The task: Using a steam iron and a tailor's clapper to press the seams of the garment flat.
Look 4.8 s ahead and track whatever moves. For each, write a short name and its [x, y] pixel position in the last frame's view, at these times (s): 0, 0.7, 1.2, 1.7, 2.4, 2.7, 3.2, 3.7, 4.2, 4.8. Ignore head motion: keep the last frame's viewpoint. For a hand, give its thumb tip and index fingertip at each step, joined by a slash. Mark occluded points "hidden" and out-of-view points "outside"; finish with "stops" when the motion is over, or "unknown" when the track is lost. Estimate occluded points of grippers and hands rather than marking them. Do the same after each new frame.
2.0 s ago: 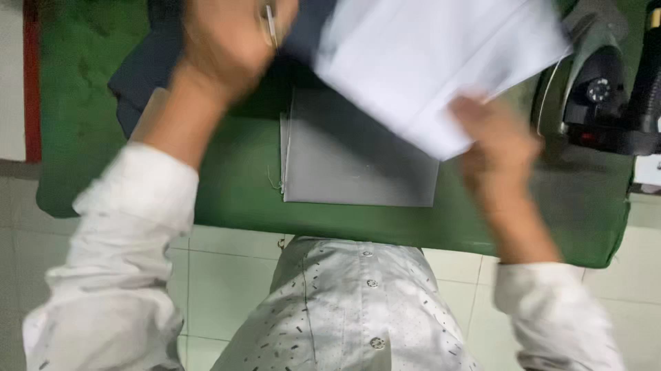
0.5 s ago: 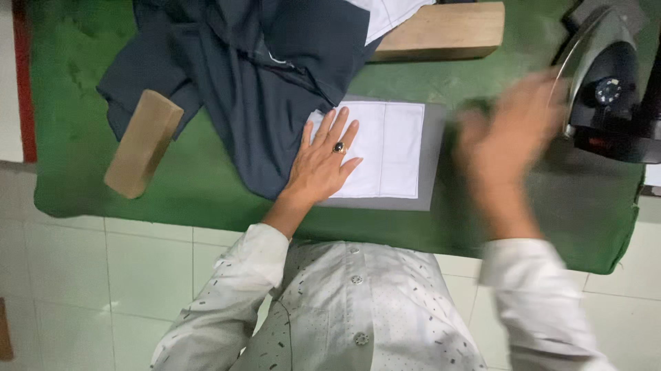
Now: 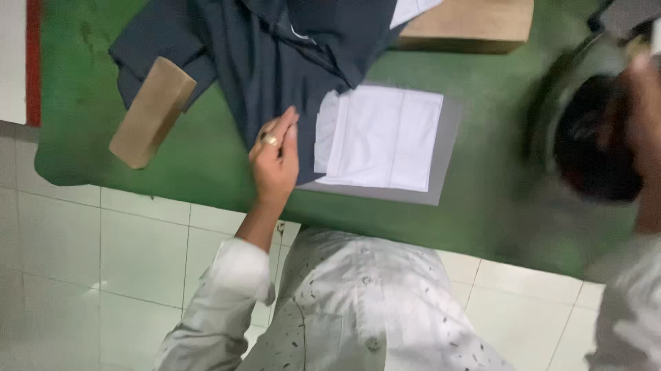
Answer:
navy trousers with white pocket bags: [284, 62] [284, 62] [284, 62] [284, 62] [284, 62] [284, 62] [284, 62] [284, 62] [284, 62] [241, 66]
black steam iron: [599, 124] [394, 136] [359, 128] [375, 150] [419, 156] [440, 140] [437, 168] [430, 190] [410, 212] [434, 206]
left hand: [293, 131]/[295, 114] [362, 130]/[351, 92] [343, 137]/[331, 101] [356, 144]/[344, 107] [359, 149]/[346, 116] [358, 152]/[345, 116] [352, 152]/[335, 116] [337, 175]/[324, 144] [323, 154]/[331, 137] [369, 158]/[360, 119]
right hand: [617, 72]/[607, 102] [406, 96]/[427, 116] [377, 87]/[401, 107] [382, 103]/[410, 120] [427, 87]/[455, 104] [432, 62]/[461, 93] [393, 110]/[431, 111] [412, 192]/[423, 176] [391, 217]/[402, 201] [440, 212]/[452, 188]

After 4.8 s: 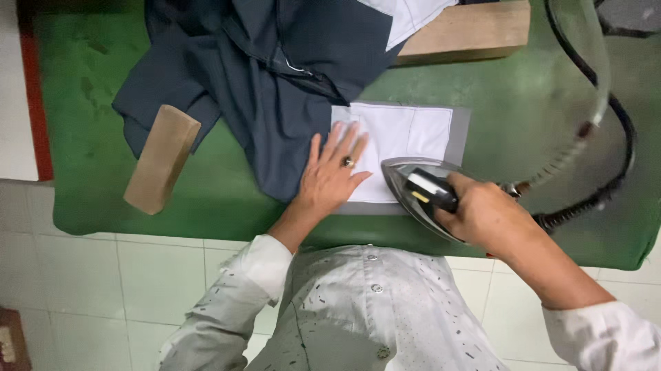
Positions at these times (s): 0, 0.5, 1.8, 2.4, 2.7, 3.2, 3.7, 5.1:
black steam iron: [449, 204] [446, 200] [441, 136] [405, 111] [408, 131] [416, 204] [415, 206] [438, 218]
small wooden clapper block: [162, 159] [162, 159] [162, 159] [162, 159] [162, 159] [158, 152] [170, 188] [391, 157]
left hand: [371, 173]/[365, 137] [358, 180]/[350, 147] [350, 153]/[336, 121] [402, 231]/[404, 188] [393, 235]/[399, 207] [176, 157]/[134, 123] [171, 184]/[147, 175] [400, 145]/[390, 111]
right hand: [436, 225]/[447, 204] [440, 210]/[455, 194] [444, 117]/[463, 110] [389, 106]/[401, 91] [393, 139]/[392, 125] [404, 233]/[403, 218] [401, 241]/[399, 227] [431, 230]/[444, 218]

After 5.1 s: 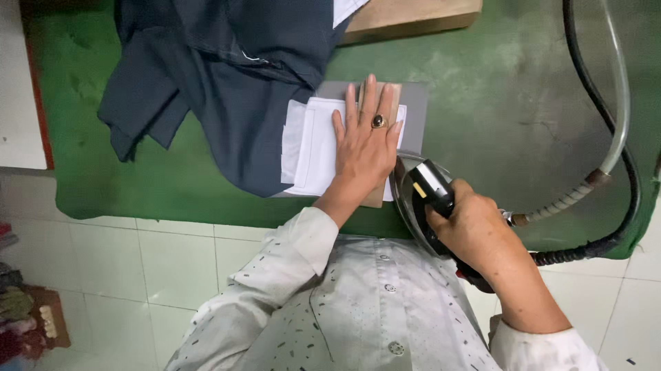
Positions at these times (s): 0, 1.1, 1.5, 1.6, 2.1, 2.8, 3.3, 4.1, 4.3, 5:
black steam iron: [439, 211] [399, 175] [398, 139] [399, 145] [388, 134] [447, 160] [509, 160] [640, 35] [620, 40] [586, 46]
small wooden clapper block: [374, 142] [348, 140] [352, 138] [348, 143] [339, 141] [372, 140] [395, 135] [399, 135] [401, 131] [421, 124]
left hand: [399, 131]/[388, 95] [376, 125]/[365, 91] [378, 124]/[368, 86] [375, 130]/[365, 92] [366, 124]/[355, 88] [396, 128]/[387, 90] [408, 126]/[400, 87] [414, 125]/[402, 87] [419, 120]/[404, 80] [348, 184]/[342, 157]
right hand: [430, 223]/[447, 211] [408, 147]/[433, 157] [416, 97]/[437, 111] [413, 112]/[436, 124] [387, 96]/[413, 108] [449, 132]/[476, 144] [444, 141]/[470, 150] outside outside/[638, 28] [399, 141]/[407, 102]

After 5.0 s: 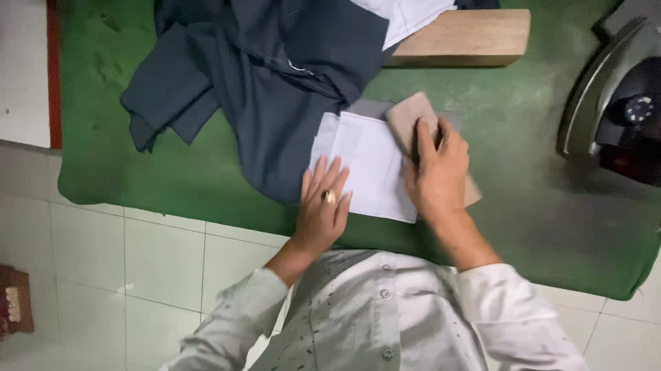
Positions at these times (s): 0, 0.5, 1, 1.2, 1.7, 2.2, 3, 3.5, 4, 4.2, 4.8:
navy trousers with white pocket bags: [277, 85] [277, 85] [277, 85] [277, 85] [282, 94] [237, 91] [260, 76] [261, 103] [271, 73] [274, 75] [279, 73]
small wooden clapper block: [434, 153] [404, 153] [477, 176] [501, 178] stops
left hand: [353, 198]/[350, 172] [322, 210]/[326, 192] [315, 214]/[316, 197] [309, 202]/[309, 196] [333, 176]/[325, 153] [186, 144]/[193, 122] [376, 72]/[380, 63] [324, 183]/[321, 177] [298, 102]/[286, 126] [305, 115]/[299, 119] [319, 129]/[317, 113]
right hand: [407, 163]/[419, 127] [394, 166]/[381, 145] [457, 186]/[464, 160] [442, 201]/[457, 172] [503, 156]/[491, 149] [205, 238]/[171, 220] [421, 196]/[421, 218] [363, 169]/[365, 149] [338, 139]/[373, 105] [341, 160]/[381, 118] [353, 154]/[372, 118]

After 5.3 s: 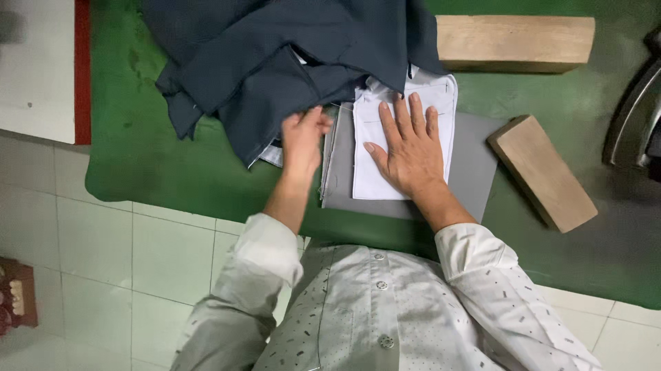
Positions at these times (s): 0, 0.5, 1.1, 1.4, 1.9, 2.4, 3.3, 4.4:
black steam iron: [636, 122] [636, 122] [636, 122] [636, 122] [636, 148] [637, 180] [331, 160] [371, 169]
left hand: [319, 114]/[321, 121] [267, 139]/[268, 140] [369, 183]/[360, 146] [352, 165]/[351, 147] [384, 190]/[367, 149] [347, 178]/[323, 149] [384, 195]/[368, 162] [388, 234]/[383, 201]
right hand: [365, 151]/[382, 110] [365, 151]/[383, 111] [395, 107]/[393, 93] [377, 171]/[386, 139] unknown

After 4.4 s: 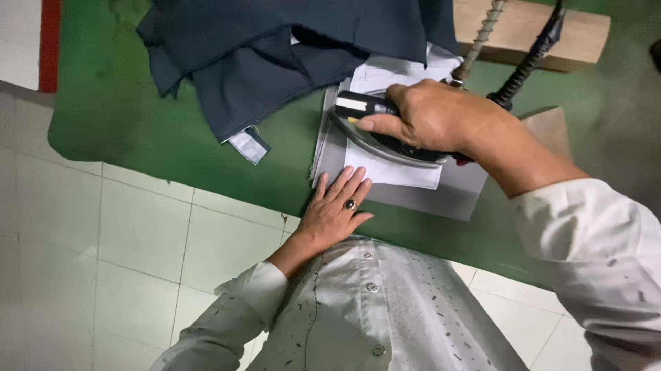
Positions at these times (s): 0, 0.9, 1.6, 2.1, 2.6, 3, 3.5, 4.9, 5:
black steam iron: [403, 126] [368, 177] [463, 155] [459, 160] [402, 160] [374, 157] [429, 204] [482, 142] [485, 143]
small wooden clapper block: [547, 136] [547, 136] [547, 136] [547, 136] [547, 136] [547, 136] [547, 136] [366, 133] [358, 121]
left hand: [375, 220]/[372, 186] [332, 168]/[312, 126] [378, 163]/[363, 121] [368, 147]/[365, 106] [331, 202]/[336, 177] [280, 157]/[281, 140] [499, 114]/[511, 113] [375, 150]/[365, 106] [372, 136]/[360, 97]
right hand: [363, 123]/[396, 120] [323, 172]/[356, 175] [463, 116]/[476, 141] [458, 124]/[473, 150] [372, 146]/[399, 156] [323, 129]/[358, 139] [357, 193]/[389, 197] [456, 83]/[468, 108] [456, 85]/[469, 111]

